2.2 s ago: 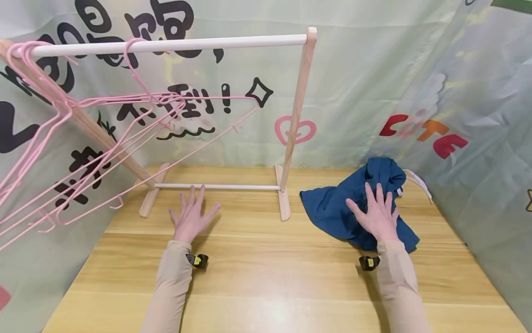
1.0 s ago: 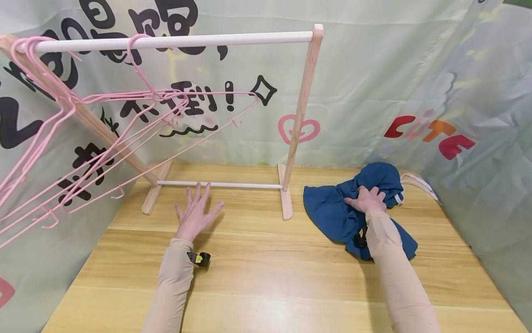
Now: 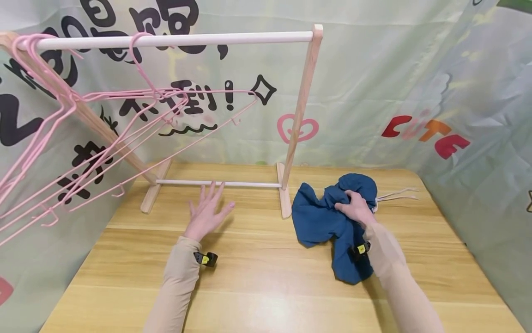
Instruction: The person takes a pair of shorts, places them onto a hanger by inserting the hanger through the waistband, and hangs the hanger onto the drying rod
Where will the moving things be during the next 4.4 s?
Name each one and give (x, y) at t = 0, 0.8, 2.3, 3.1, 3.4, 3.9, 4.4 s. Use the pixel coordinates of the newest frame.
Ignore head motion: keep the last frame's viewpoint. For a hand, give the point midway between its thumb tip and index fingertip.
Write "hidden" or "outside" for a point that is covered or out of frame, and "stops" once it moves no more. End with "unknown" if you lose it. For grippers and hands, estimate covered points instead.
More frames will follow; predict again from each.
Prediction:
blue shorts with white drawstring: (334, 220) (293, 237) (286, 240) (304, 231) (318, 220) (291, 228) (287, 234)
left hand: (232, 193) (251, 199) (271, 232) (269, 216) (269, 212) (270, 203) (265, 208)
right hand: (345, 198) (321, 199) (313, 206) (347, 192) (373, 194) (313, 205) (296, 212)

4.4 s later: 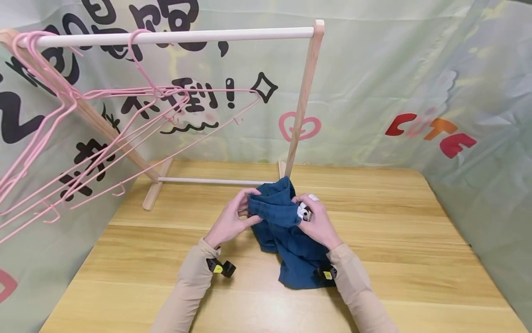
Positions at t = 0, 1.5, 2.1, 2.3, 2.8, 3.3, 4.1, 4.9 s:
left hand: (266, 207) (257, 197) (260, 198) (260, 198) (260, 198) (258, 199) (247, 193) (249, 206)
right hand: (297, 211) (315, 203) (304, 206) (304, 209) (306, 212) (309, 212) (337, 189) (351, 191)

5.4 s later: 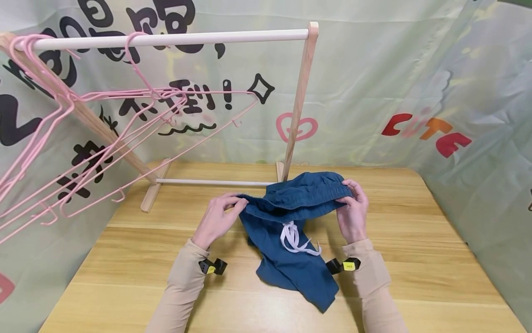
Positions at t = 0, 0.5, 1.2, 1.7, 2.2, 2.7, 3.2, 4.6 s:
blue shorts with white drawstring: (288, 233) (286, 231) (293, 159) (290, 210) (286, 216) (288, 217) (289, 217) (280, 223)
left hand: (250, 203) (240, 194) (219, 114) (232, 180) (233, 200) (235, 200) (238, 201) (177, 169)
right hand: (345, 190) (345, 181) (384, 102) (340, 179) (333, 197) (339, 193) (342, 193) (336, 194)

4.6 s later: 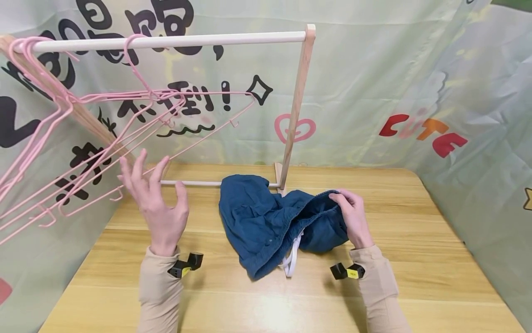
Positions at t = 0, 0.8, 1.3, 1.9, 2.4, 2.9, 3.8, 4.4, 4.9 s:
pink clothes hanger: (153, 98) (153, 98) (155, 98) (166, 96) (170, 96) (171, 97) (152, 101) (161, 115) (151, 122)
left hand: (176, 170) (134, 170) (128, 173) (134, 170) (140, 172) (143, 174) (121, 180) (109, 181) (93, 188)

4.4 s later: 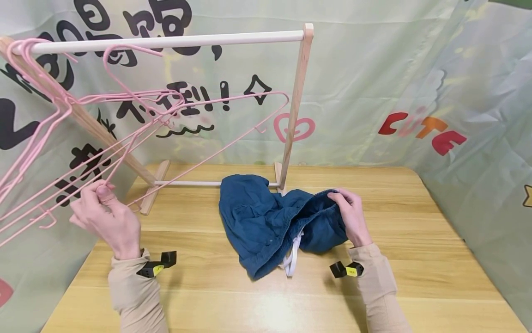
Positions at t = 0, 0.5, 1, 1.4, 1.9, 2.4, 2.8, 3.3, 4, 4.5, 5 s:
blue shorts with white drawstring: (278, 223) (278, 223) (280, 221) (282, 220) (282, 220) (283, 220) (283, 220) (284, 219) (291, 220) (295, 218) (306, 215)
pink clothes hanger: (160, 116) (150, 123) (196, 138) (217, 148) (234, 151) (243, 152) (244, 151) (241, 151) (251, 160) (246, 152) (244, 150)
left hand: (109, 181) (93, 189) (124, 180) (142, 181) (155, 181) (159, 182) (157, 185) (162, 190) (171, 200) (170, 204) (171, 207)
right hand: (333, 194) (334, 194) (341, 192) (346, 187) (348, 185) (347, 183) (348, 183) (349, 184) (357, 183) (358, 170) (355, 157)

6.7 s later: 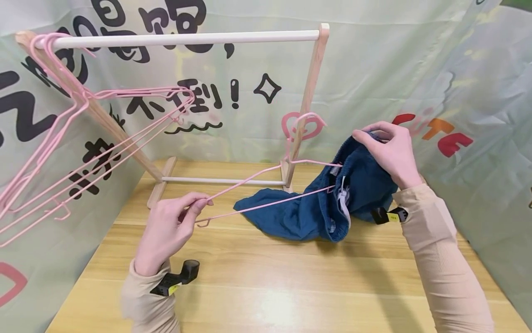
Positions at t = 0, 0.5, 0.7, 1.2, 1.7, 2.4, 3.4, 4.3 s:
blue shorts with white drawstring: (331, 198) (327, 198) (323, 198) (326, 194) (321, 200) (321, 200) (325, 203) (309, 212)
pink clothes hanger: (288, 161) (304, 161) (308, 156) (291, 143) (316, 155) (321, 146) (345, 149) (352, 173)
left hand: (212, 204) (226, 199) (233, 198) (216, 191) (238, 195) (256, 192) (277, 240) (242, 203)
right hand: (362, 132) (342, 137) (336, 139) (339, 137) (323, 150) (328, 145) (350, 149) (356, 175)

